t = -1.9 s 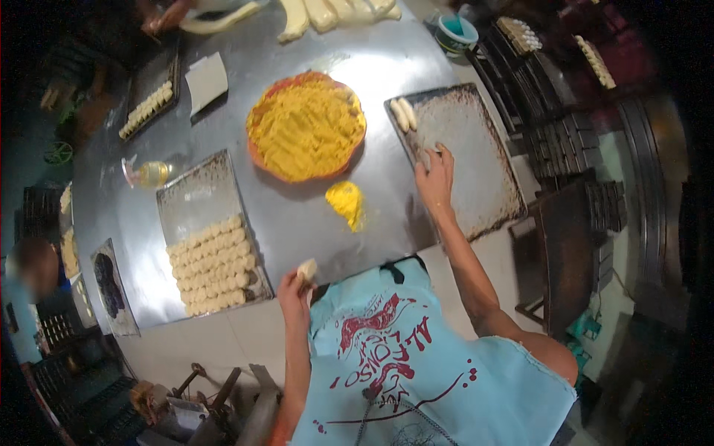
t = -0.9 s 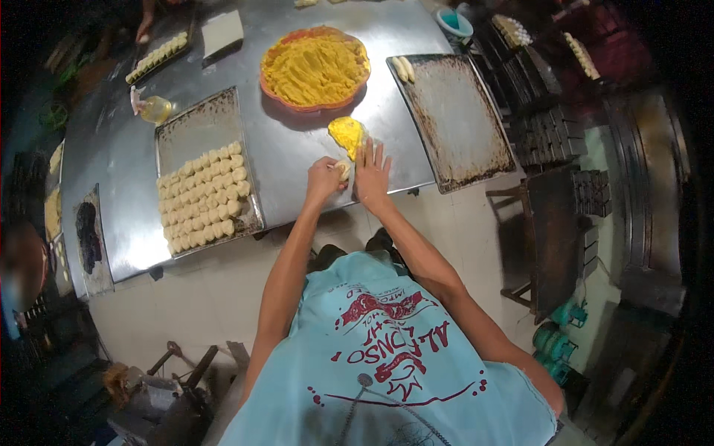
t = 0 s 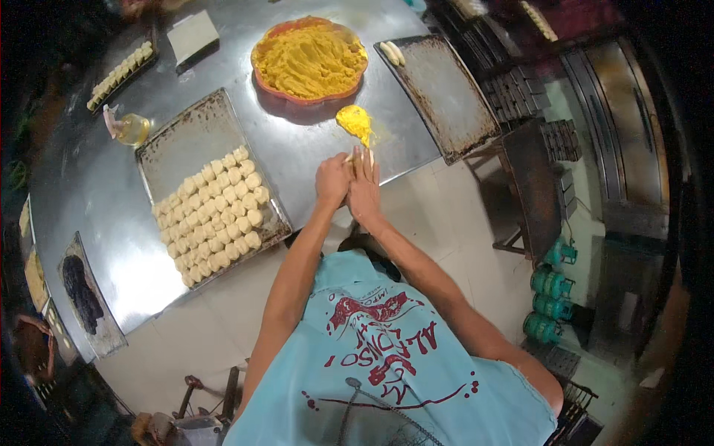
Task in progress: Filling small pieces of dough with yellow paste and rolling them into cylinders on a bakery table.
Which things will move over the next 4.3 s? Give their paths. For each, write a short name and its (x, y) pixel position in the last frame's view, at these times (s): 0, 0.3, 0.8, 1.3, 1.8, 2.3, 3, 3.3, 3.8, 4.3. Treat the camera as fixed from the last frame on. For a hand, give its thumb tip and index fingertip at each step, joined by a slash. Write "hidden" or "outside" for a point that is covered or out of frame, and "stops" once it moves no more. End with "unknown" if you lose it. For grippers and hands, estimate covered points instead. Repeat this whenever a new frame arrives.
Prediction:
small pale dough piece: (350, 162) (358, 160) (359, 165) (351, 168) (349, 170) (325, 166) (321, 168) (320, 169) (330, 167) (328, 174)
left hand: (348, 162)/(347, 156) (346, 164)/(343, 160) (344, 166)/(340, 164) (328, 174)/(323, 173) (340, 156)/(336, 152) (313, 152)/(313, 149) (305, 155)/(306, 154) (302, 157)/(304, 155) (321, 162)/(320, 159) (332, 182)/(328, 161)
right hand: (360, 179)/(358, 157) (354, 180)/(350, 159) (357, 176)/(352, 153) (387, 174)/(364, 155) (302, 83)/(298, 80) (344, 161)/(331, 136) (326, 97)/(311, 91) (341, 117)/(322, 111) (352, 185)/(336, 169) (362, 196)/(345, 183)

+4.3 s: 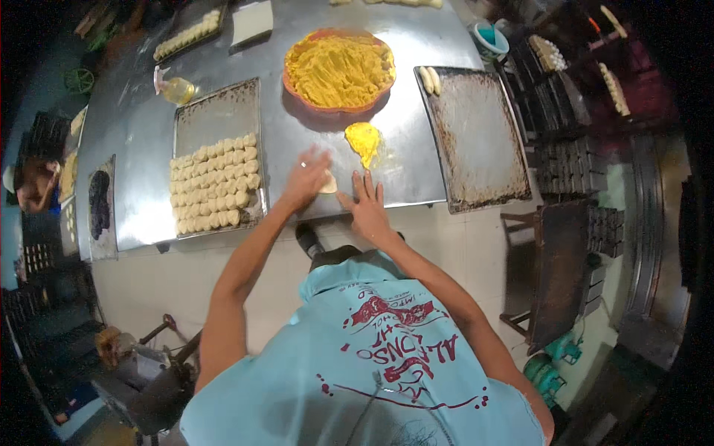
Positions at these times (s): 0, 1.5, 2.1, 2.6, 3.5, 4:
small pale dough piece: (327, 182) (326, 180) (334, 190) (314, 188) (443, 83) (439, 79)
small pale dough piece: hidden hidden hidden hidden (298, 222) (280, 199)
left hand: (333, 191)/(337, 170) (327, 183)/(322, 162) (338, 196)/(329, 177) (283, 195)/(281, 174) (289, 220)/(291, 216) (274, 198)/(279, 191)
right hand: (354, 213)/(342, 195) (406, 167)/(414, 151) (407, 169)/(413, 154) (327, 186)/(330, 184) (441, 85)/(444, 84) (435, 129)/(441, 116)

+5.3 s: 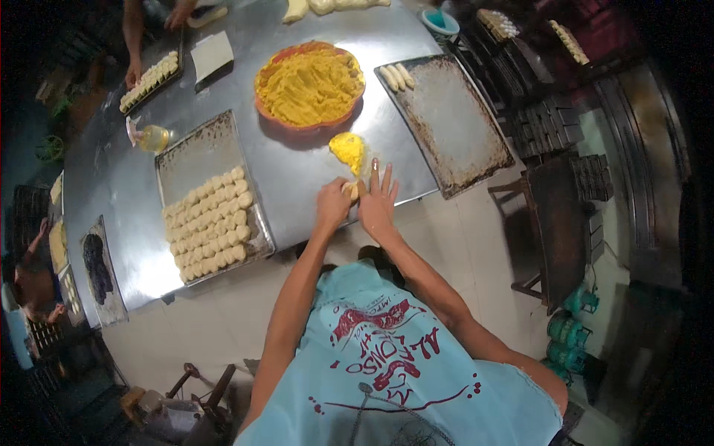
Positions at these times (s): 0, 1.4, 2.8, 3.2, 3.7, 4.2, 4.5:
small pale dough piece: (351, 191) (351, 192) (322, 194) (319, 194) (317, 197) (319, 193) (324, 197)
left hand: (351, 189)/(347, 186) (342, 201)/(339, 200) (308, 181)/(313, 179) (304, 184)/(306, 181) (301, 184)/(301, 181) (302, 181)/(303, 179) (315, 197)/(313, 190)
right hand: (361, 201)/(359, 182) (360, 211)/(350, 188) (332, 179)/(317, 158) (337, 205)/(325, 192) (311, 101)/(300, 99) (342, 212)/(326, 196) (348, 215)/(334, 199)

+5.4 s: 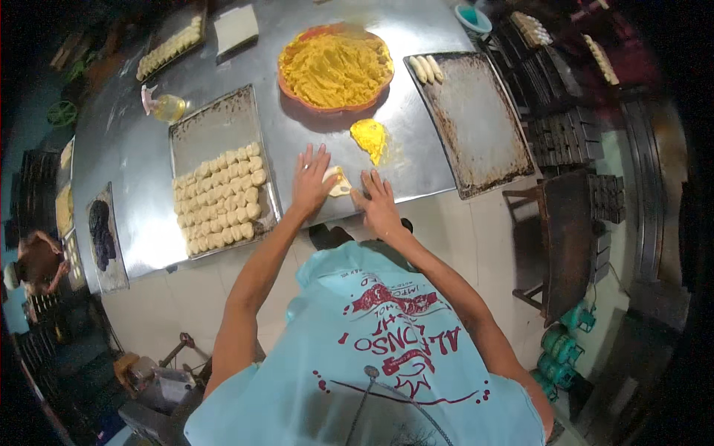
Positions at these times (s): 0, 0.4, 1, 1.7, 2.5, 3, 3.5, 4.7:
small pale dough piece: (337, 181) (329, 181) (337, 181) (334, 183) (343, 181) (344, 193) (348, 197) (438, 59)
left hand: (333, 178)/(329, 158) (330, 172)/(331, 157) (338, 183)/(329, 160) (341, 185)/(336, 164) (339, 192)/(334, 170) (346, 204)/(339, 179) (351, 203)/(336, 190) (329, 206)/(324, 201)
right hand: (368, 214)/(353, 190) (350, 200)/(338, 173) (410, 178)/(409, 159) (355, 214)/(346, 195) (422, 166)/(422, 149) (423, 163)/(425, 149) (369, 195)/(368, 189) (431, 69)/(437, 67)

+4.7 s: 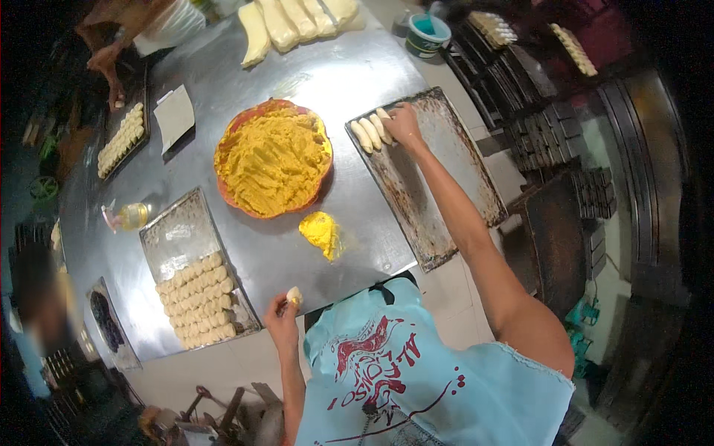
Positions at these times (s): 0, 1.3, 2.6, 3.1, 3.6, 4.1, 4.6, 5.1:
small pale dough piece: (293, 297) (289, 297) (332, 265) (334, 263) (324, 270) (323, 272) (328, 280) (300, 272)
left hand: (293, 302)/(289, 296) (287, 296)/(291, 289) (319, 269)/(316, 266) (317, 265)/(311, 263) (305, 272)/(301, 271) (305, 275)/(302, 274) (312, 275)/(312, 270) (289, 264)/(291, 257)
right hand: (384, 121)/(390, 115) (350, 243)/(346, 220) (342, 276)/(331, 257) (336, 276)/(321, 257) (348, 275)/(336, 257) (336, 283)/(321, 264) (309, 185)/(279, 170) (306, 183)/(289, 172)

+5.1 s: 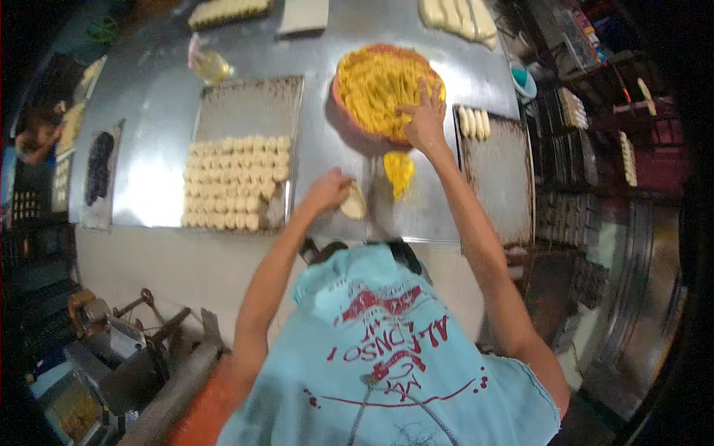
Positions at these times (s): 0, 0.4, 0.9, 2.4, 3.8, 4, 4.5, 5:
small pale dough piece: (353, 201) (355, 195) (350, 199) (353, 202) (355, 207) (372, 224) (342, 210) (500, 152)
left hand: (348, 187)/(351, 184) (349, 175)/(353, 174) (344, 193)/(345, 182) (352, 200)/(358, 180) (357, 209)/(356, 186) (367, 237)/(367, 219) (281, 194)/(281, 183) (335, 211)/(339, 208)
right hand: (411, 125)/(400, 109) (364, 220)/(355, 196) (398, 119)/(390, 104) (380, 238)/(369, 216) (427, 211)/(437, 196) (422, 217)/(432, 204) (348, 208)/(347, 208) (497, 151)/(498, 150)

